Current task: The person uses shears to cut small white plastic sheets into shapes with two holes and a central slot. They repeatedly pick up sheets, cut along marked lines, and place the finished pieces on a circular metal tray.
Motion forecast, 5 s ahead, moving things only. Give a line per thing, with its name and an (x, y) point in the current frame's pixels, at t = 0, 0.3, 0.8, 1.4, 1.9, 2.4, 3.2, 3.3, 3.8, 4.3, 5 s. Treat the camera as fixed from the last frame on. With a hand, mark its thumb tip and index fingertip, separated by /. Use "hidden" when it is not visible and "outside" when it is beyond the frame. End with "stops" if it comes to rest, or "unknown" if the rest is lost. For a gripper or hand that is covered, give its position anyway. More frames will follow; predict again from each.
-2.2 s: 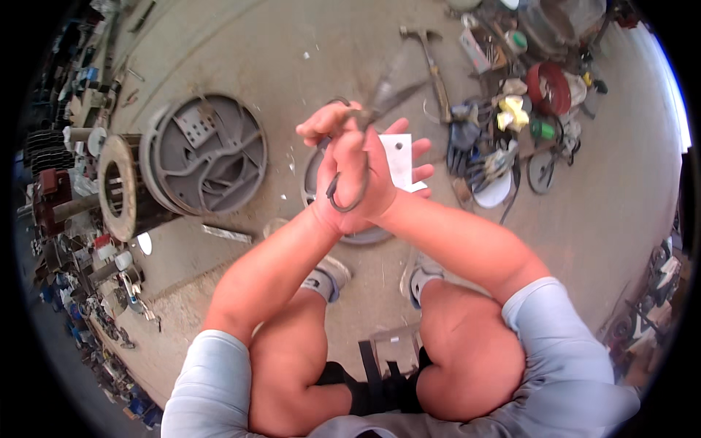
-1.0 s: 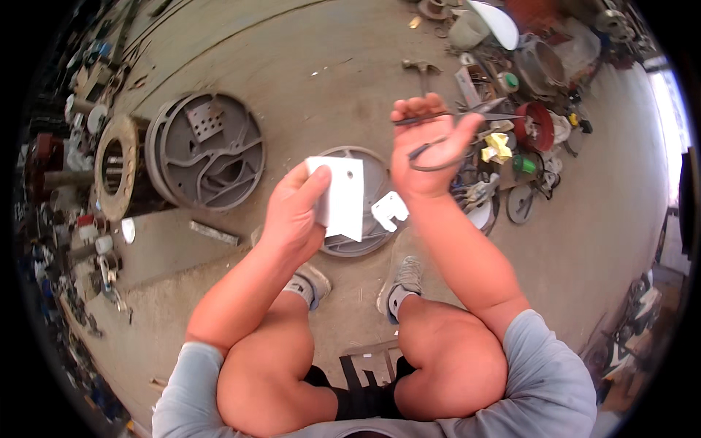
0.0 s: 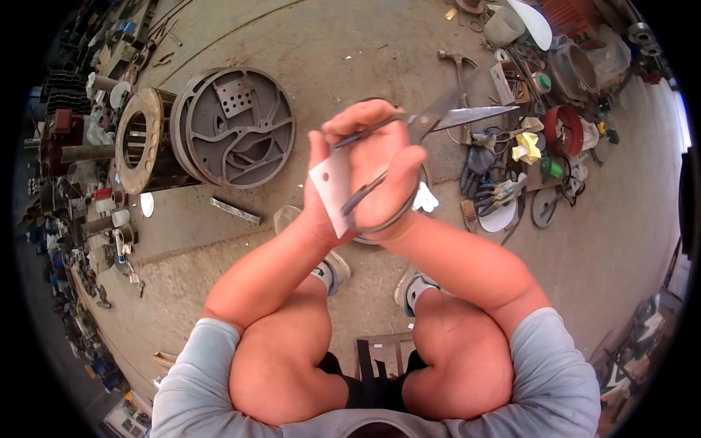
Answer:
large dark metal shears: (416, 128) (425, 103) (416, 109) (442, 135) (390, 189) (404, 152) (399, 146) (401, 143) (397, 137) stops
white plastic sheet with two holes: (333, 193) (353, 206) (359, 204) (360, 198) (355, 208) (374, 167) (371, 162) stops
left hand: (302, 129)/(374, 124) (340, 146)/(404, 149) (348, 140)/(414, 147) (332, 133)/(416, 148) (343, 164)/(363, 184) (358, 185)/(336, 158) (360, 185)/(358, 163) (360, 183)/(357, 161) (358, 184)/(357, 163) (357, 184)/(358, 163) (354, 182)/(355, 157)
right hand: (427, 151)/(363, 109) (399, 121)/(377, 94) (391, 121)/(367, 91) (449, 166)/(383, 118) (361, 204)/(371, 202) (389, 165)/(395, 157) (386, 162)/(394, 156) (388, 160)/(398, 154) (390, 163)/(402, 150) (391, 165)/(402, 151) (385, 158)/(397, 149)

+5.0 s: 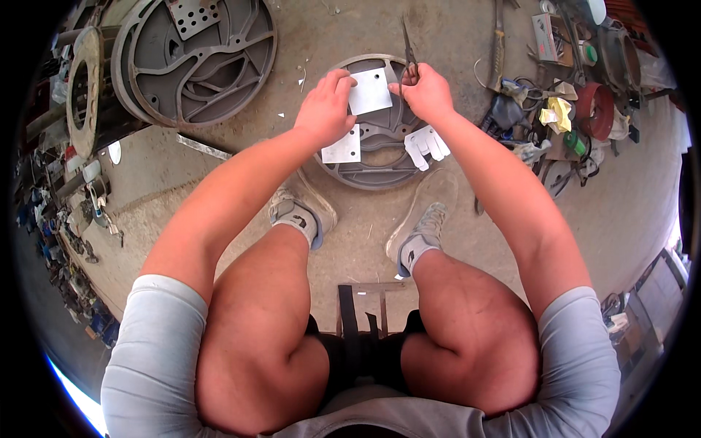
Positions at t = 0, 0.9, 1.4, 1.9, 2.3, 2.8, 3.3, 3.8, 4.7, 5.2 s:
large dark metal shears: (411, 64) (554, 249) hidden hidden hidden outside outside outside outside outside
white plastic sheet with two holes: (369, 92) (446, 308) outside outside outside hidden hidden outside outside outside
left hand: (349, 113)/(354, 83) (393, 324)/(430, 368) unknown
right hand: (392, 88)/(408, 79) (472, 277)/(498, 254) unknown

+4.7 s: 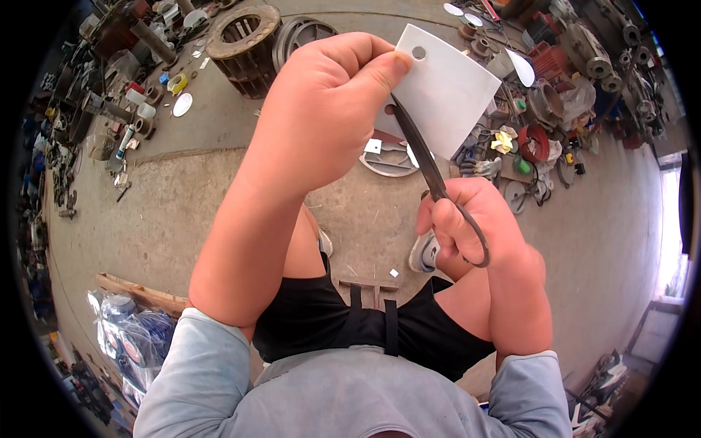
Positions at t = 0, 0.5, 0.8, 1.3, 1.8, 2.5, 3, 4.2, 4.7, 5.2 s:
large dark metal shears: (436, 186) (447, 171) (441, 160) (442, 166) (447, 163) (462, 170) (461, 183) (470, 178) (469, 188) (467, 202)
white plastic sheet with two holes: (441, 93) (451, 88) (476, 66) (474, 80) (463, 85) (448, 108) (423, 129) (424, 119) (408, 132) (393, 153)
left hand: (406, 54)/(413, 74) (377, 14)/(415, 38) (399, 47)/(437, 58) (384, 43)/(428, 61) (387, 39)/(429, 53) (413, 53)/(431, 75) (407, 70)/(411, 90) (413, 59)/(424, 84) (421, 84)/(422, 104) (414, 112)/(411, 127)
right hand: (426, 206)/(427, 231) (451, 186)/(428, 225) (459, 186)/(408, 219) (463, 208)/(404, 218) (458, 199)/(417, 213) (470, 198)/(439, 221) (464, 205)/(441, 230) (493, 213)/(446, 229) (487, 215)/(451, 235) (473, 230)/(460, 244)

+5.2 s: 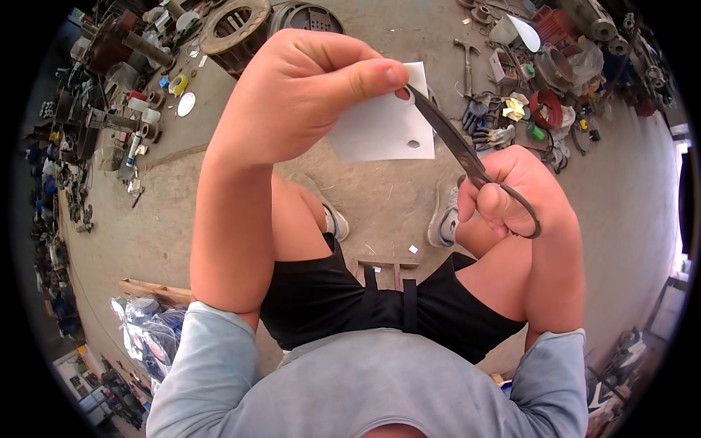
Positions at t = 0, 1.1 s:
large dark metal shears: (473, 166) (513, 104)
white plastic sheet with two holes: (383, 118) (440, 127)
left hand: (399, 71)/(401, 89) (427, 71)/(437, 92)
right hand: (480, 195)/(472, 214) (474, 120)/(468, 113)

